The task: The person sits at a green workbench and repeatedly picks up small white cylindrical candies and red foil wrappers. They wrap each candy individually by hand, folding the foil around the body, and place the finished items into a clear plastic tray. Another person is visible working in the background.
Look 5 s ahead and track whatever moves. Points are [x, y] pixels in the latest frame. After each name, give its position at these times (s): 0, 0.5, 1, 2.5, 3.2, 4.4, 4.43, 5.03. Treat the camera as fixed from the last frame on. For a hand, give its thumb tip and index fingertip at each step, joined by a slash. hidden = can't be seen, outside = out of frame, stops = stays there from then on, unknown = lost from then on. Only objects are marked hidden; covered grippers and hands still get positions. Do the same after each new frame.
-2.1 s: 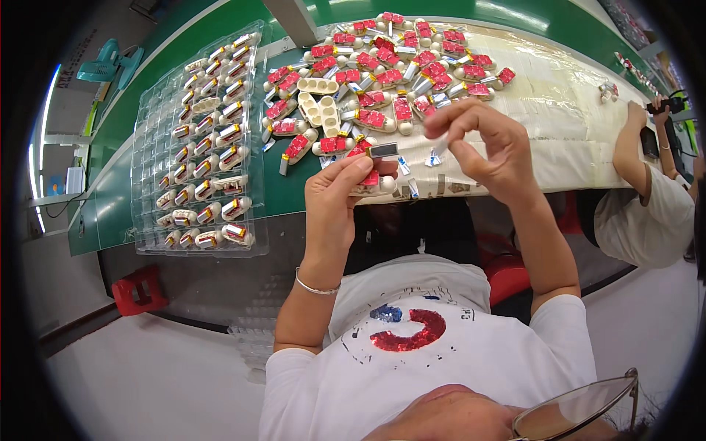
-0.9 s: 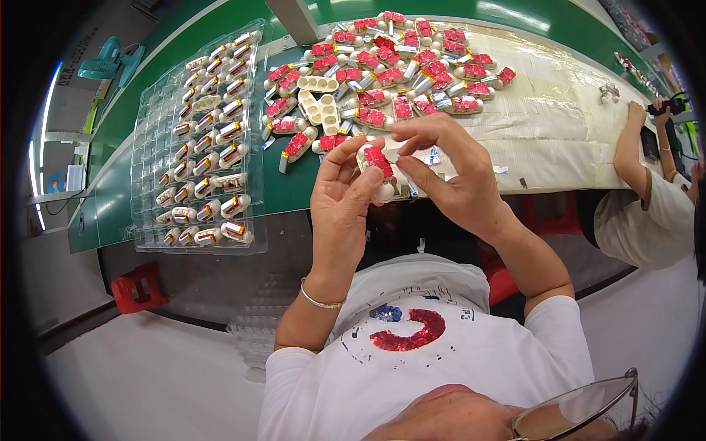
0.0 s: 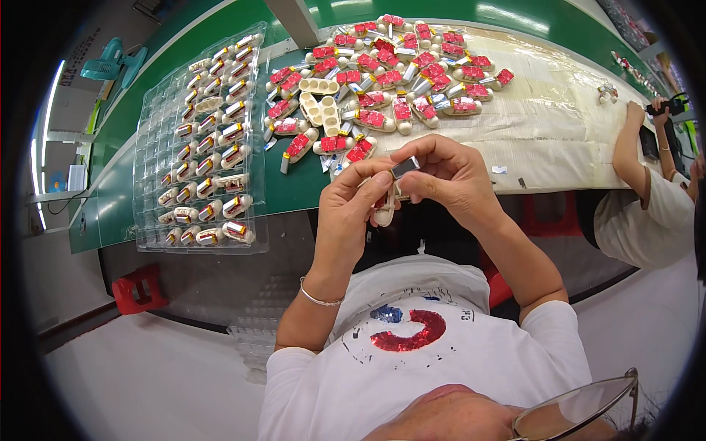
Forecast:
white candy piece with red and silver foil: [385, 201] [375, 172] [374, 170] [363, 172] [385, 173] [381, 169] [380, 169] [371, 160]
left hand: [381, 172]/[390, 162] [383, 184]/[372, 148] [372, 181]/[369, 152] [363, 182]/[355, 155] [359, 192]/[351, 170] [356, 175]/[358, 158] stops
right hand: [406, 180]/[395, 159] [405, 170]/[395, 139] [402, 163]/[384, 130] [389, 185]/[377, 163] [392, 189]/[386, 162] [391, 174]/[385, 158] [390, 172]/[383, 157] [386, 164]/[376, 147]

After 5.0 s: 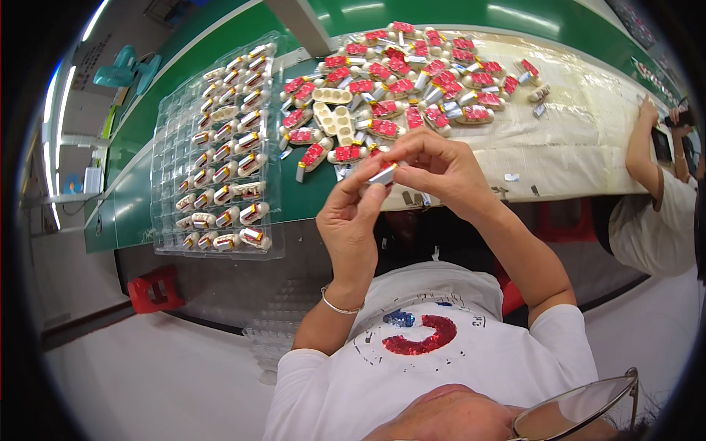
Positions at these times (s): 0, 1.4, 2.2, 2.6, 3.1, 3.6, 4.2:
white candy piece with red and silver foil: [382, 174] [183, 169] stops
white candy piece with red and silver foil: [475, 115] hidden [470, 109] [474, 130] [423, 158] [404, 186] [397, 187]
left hand: [373, 186]/[372, 164] [181, 174]/[179, 167] [179, 164]/[180, 153] [406, 177]/[402, 146] [409, 151]/[423, 142] [407, 170]/[412, 166] [398, 167]/[409, 167]
right hand: [399, 175]/[389, 158] [427, 126]/[418, 112] [467, 120]/[464, 110] [463, 116]/[457, 91] [449, 142]/[434, 131] [420, 153]/[417, 147] [422, 170]/[421, 163]

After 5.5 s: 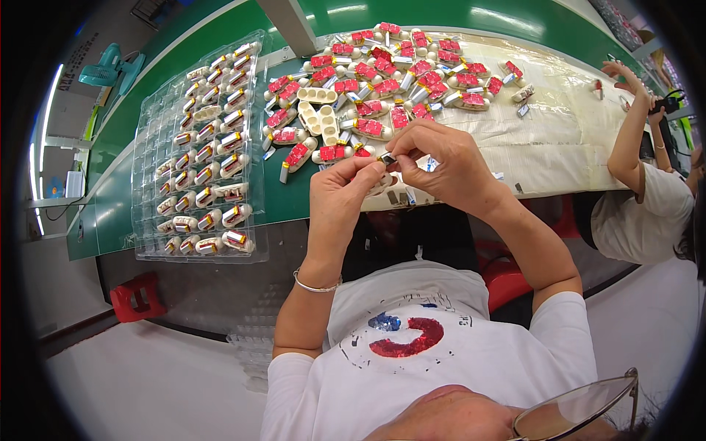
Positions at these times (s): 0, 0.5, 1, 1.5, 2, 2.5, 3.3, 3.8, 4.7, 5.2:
white candy piece with red and silver foil: [379, 182] [368, 191] [385, 170] [380, 173] [381, 176] [386, 177] [441, 166] [396, 159] [357, 185] [195, 176]
left hand: [378, 165]/[382, 162] [366, 165]/[378, 165] [388, 181]/[379, 151] [383, 186]/[367, 150] [381, 192]/[375, 160] [383, 191]/[377, 160] [370, 193]/[370, 173] [338, 165]/[346, 147] [378, 179]/[379, 163] [243, 150]/[230, 134]
right hand: [407, 157]/[403, 152] [422, 172]/[409, 151] [423, 152]/[404, 133] [405, 180]/[396, 137] [401, 185]/[388, 161] [403, 184]/[385, 166] [400, 185]/[391, 146] [398, 148]/[379, 138] [395, 166]/[386, 154] [402, 151]/[389, 144]

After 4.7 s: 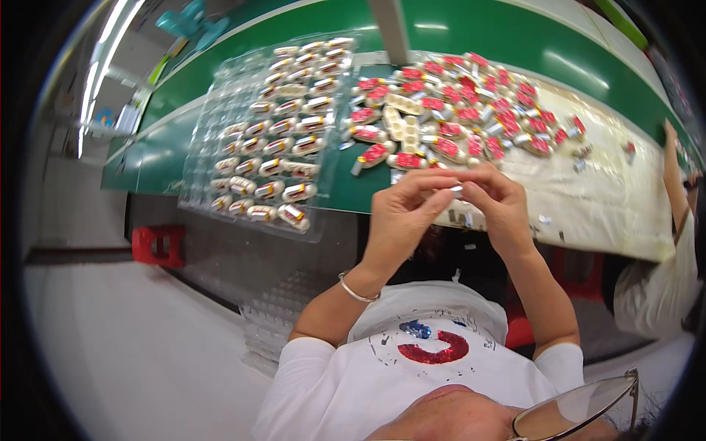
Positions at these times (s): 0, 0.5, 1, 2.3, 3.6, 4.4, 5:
white candy piece with red and silver foil: [453, 190] [300, 137] [238, 112] [263, 110] stops
white candy piece with red and silver foil: [494, 150] [494, 150] [494, 150] [463, 206] [444, 196] [452, 195] [453, 197]
small white backing paper scrap: hidden hidden hidden [488, 189] [508, 174] hidden hidden
left hand: [448, 195]/[452, 180] [326, 134]/[317, 116] [236, 116]/[238, 108] [466, 190]/[475, 184] [446, 184]/[454, 180] [467, 210]/[460, 163] [450, 199]/[456, 181]
right hand: [464, 187]/[458, 175] [471, 176]/[461, 166] [531, 153]/[524, 149] [487, 198]/[489, 183] [514, 175]/[508, 176] [497, 189]/[493, 166] [485, 198]/[479, 175]

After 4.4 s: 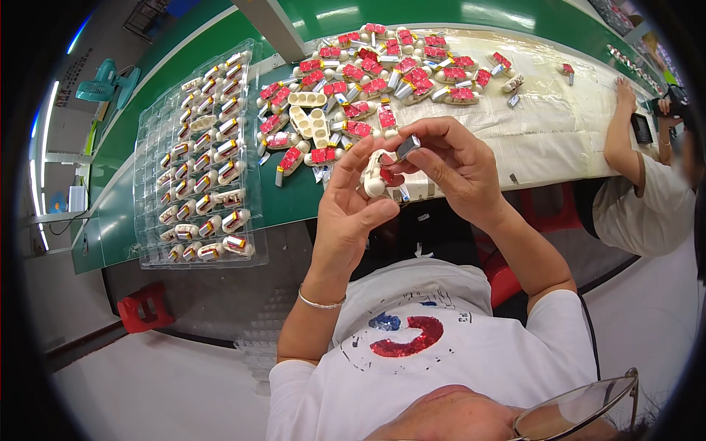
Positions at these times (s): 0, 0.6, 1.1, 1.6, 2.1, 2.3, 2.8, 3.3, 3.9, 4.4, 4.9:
white candy piece with red and silver foil: [379, 174] [379, 176] [374, 172] [364, 171] [361, 176] [360, 177] [365, 182] [372, 171] [371, 176] [371, 180] [350, 163]
left hand: [388, 188]/[371, 140] [370, 181]/[374, 159] [361, 181]/[366, 152] [364, 181]/[352, 153] [367, 188]/[355, 160] [368, 190]/[356, 159] [377, 189]/[366, 163] [342, 178]/[341, 161] [357, 187]/[348, 168] [366, 195]/[350, 174] [337, 172]/[329, 150]
right hand: [415, 155]/[405, 131] [404, 168]/[386, 147] [397, 169]/[382, 147] [397, 179]/[380, 155] [403, 182]/[377, 159] [406, 181]/[378, 161] [404, 187]/[382, 164] [391, 194]/[379, 150] [389, 191]/[376, 156] [387, 179]/[374, 156] [378, 153]/[360, 142]

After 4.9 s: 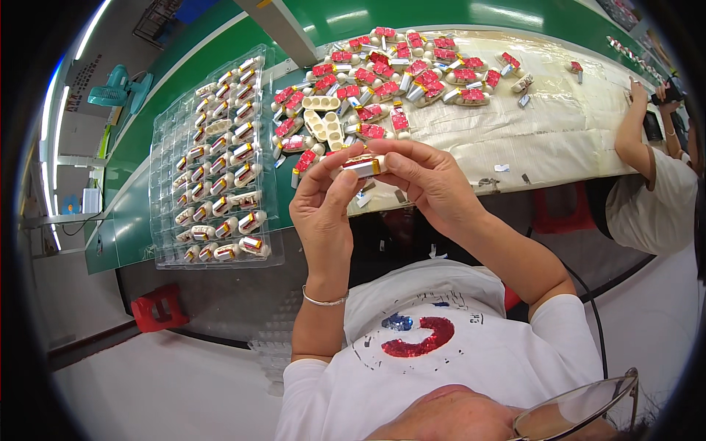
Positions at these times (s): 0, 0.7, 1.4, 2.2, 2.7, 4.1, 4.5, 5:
white candy piece with red and silver foil: [363, 165] [369, 171] [213, 140] [184, 149] stops
white candy piece with red and silver foil: [431, 92] [431, 92] [432, 92] [432, 92] [446, 98] [392, 187] [388, 184] [386, 180]
left hand: [351, 175]/[343, 153] [368, 176]/[363, 157] [225, 141]/[219, 132] [180, 149]/[177, 140] [398, 164]/[393, 130] [386, 162]/[390, 158] stops
right hand: [391, 156]/[373, 145] [389, 167]/[380, 153] [388, 140]/[376, 123] [433, 103]/[426, 86] [437, 82]/[434, 71] [403, 159]/[396, 148] [402, 158]/[403, 151] [402, 153]/[407, 149]

